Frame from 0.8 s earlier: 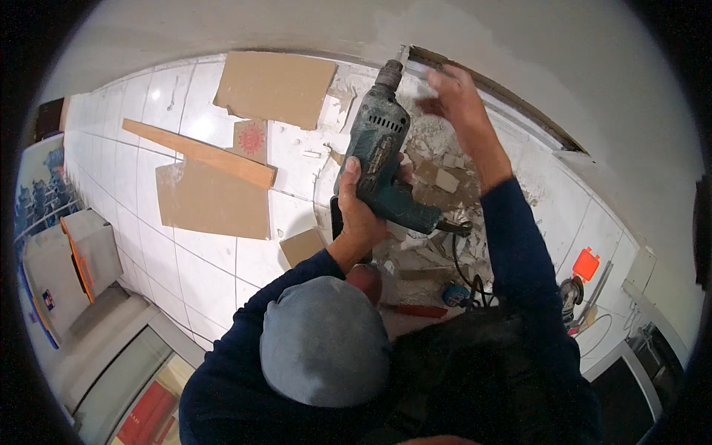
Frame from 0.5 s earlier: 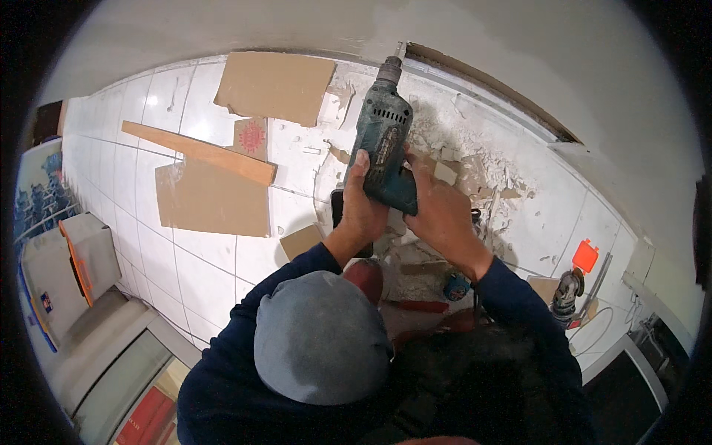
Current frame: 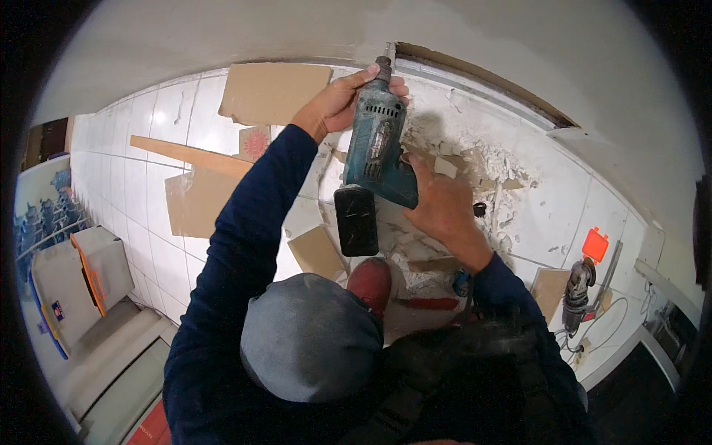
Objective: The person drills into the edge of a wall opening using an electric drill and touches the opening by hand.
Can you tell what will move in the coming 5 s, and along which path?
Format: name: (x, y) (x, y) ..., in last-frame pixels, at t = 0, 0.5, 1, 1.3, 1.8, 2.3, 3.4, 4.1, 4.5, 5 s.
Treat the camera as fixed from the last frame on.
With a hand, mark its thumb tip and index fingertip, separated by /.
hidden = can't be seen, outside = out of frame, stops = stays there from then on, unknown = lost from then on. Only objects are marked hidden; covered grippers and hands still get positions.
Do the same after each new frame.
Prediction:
teal corded electric drill: (377, 142) (377, 141) (382, 144) (380, 146) (433, 173) (444, 186) (399, 145) (385, 141) (366, 140) (377, 144)
left hand: (374, 65)/(400, 81) (381, 55)/(401, 74) (392, 71)/(378, 86) (389, 61)/(395, 75) (390, 53)/(373, 60) (385, 54)/(374, 66) (386, 78)/(401, 88) (374, 68)/(399, 80) (370, 61)/(391, 75) (397, 73)/(371, 83)
right hand: (408, 208)/(412, 157) (411, 209)/(414, 156) (424, 199)/(422, 159) (415, 200)/(420, 155) (466, 229)/(466, 184) (483, 242)/(479, 204) (440, 198)/(435, 154) (415, 203)/(417, 159) (399, 207)/(400, 163) unknown

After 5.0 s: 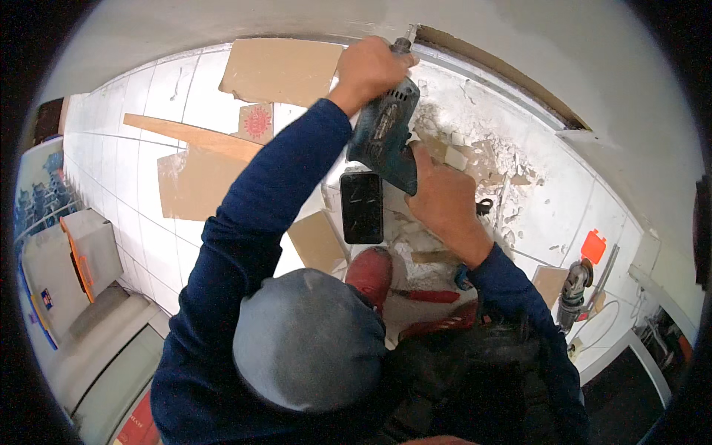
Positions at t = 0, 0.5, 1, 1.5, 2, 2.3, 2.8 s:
teal corded electric drill: (385, 128) (386, 125) (426, 153) (492, 255) (475, 257) (477, 251) (488, 252)
left hand: (412, 57)/(384, 65) (405, 48)/(405, 64) (411, 38)/(388, 52) (425, 44)/(419, 52) (486, 52)/(486, 51) (478, 72)/(482, 72) (353, 189)/(354, 183)

